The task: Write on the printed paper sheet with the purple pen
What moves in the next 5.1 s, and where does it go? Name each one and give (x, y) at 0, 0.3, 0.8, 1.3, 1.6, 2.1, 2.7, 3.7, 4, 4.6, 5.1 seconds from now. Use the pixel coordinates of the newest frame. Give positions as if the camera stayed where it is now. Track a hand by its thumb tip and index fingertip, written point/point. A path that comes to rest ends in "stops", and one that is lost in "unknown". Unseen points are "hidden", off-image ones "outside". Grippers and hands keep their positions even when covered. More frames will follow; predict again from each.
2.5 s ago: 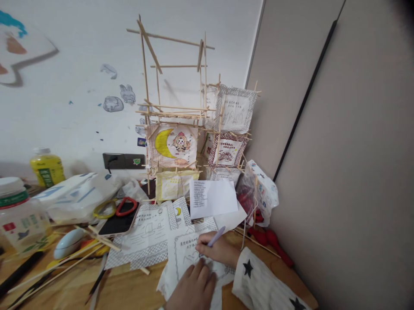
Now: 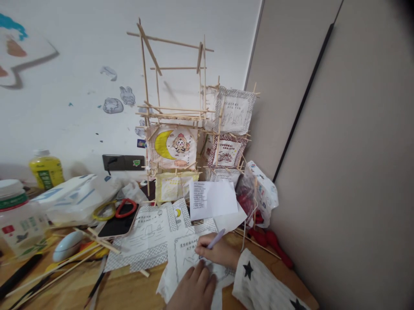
right hand: (195, 250)/(200, 255) (196, 247)/(201, 254) (195, 251)/(201, 256) (195, 251)/(201, 256) (196, 246)/(201, 254) (195, 250)/(201, 255) (195, 250)/(201, 255) (195, 249)/(202, 254) (200, 240)/(204, 248) (198, 244)/(206, 250) (198, 246)/(204, 252)

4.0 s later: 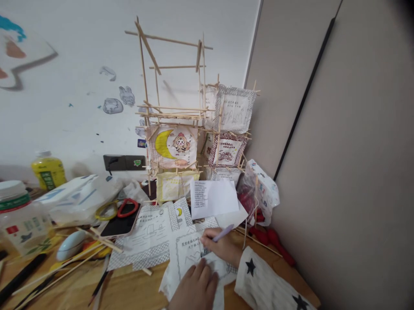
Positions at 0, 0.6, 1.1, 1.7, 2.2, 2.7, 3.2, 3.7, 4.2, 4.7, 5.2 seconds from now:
purple pen: (222, 233) (219, 234) (217, 239) stops

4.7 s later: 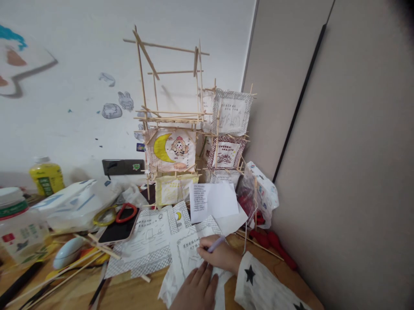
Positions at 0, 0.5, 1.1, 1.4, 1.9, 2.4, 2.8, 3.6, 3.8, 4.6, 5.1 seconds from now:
left hand: (200, 296)/(216, 277) (201, 294)/(216, 277) (201, 294)/(216, 277) (200, 294)/(216, 276) (199, 294)/(216, 276) (205, 291)/(216, 277) (202, 292)/(216, 276) (202, 291)/(216, 276) (206, 290)/(215, 276) stops

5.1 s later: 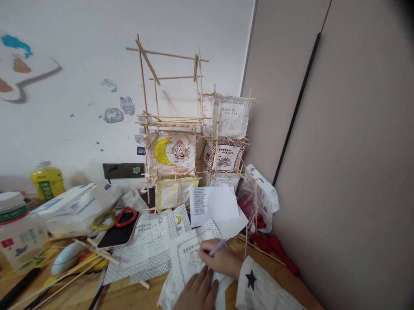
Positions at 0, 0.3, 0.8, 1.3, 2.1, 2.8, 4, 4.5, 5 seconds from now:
left hand: (207, 297)/(217, 282) (208, 296)/(216, 283) (206, 295)/(216, 283) (205, 296)/(216, 283) (202, 303)/(217, 283) (200, 303)/(217, 283) (202, 303)/(218, 284) stops

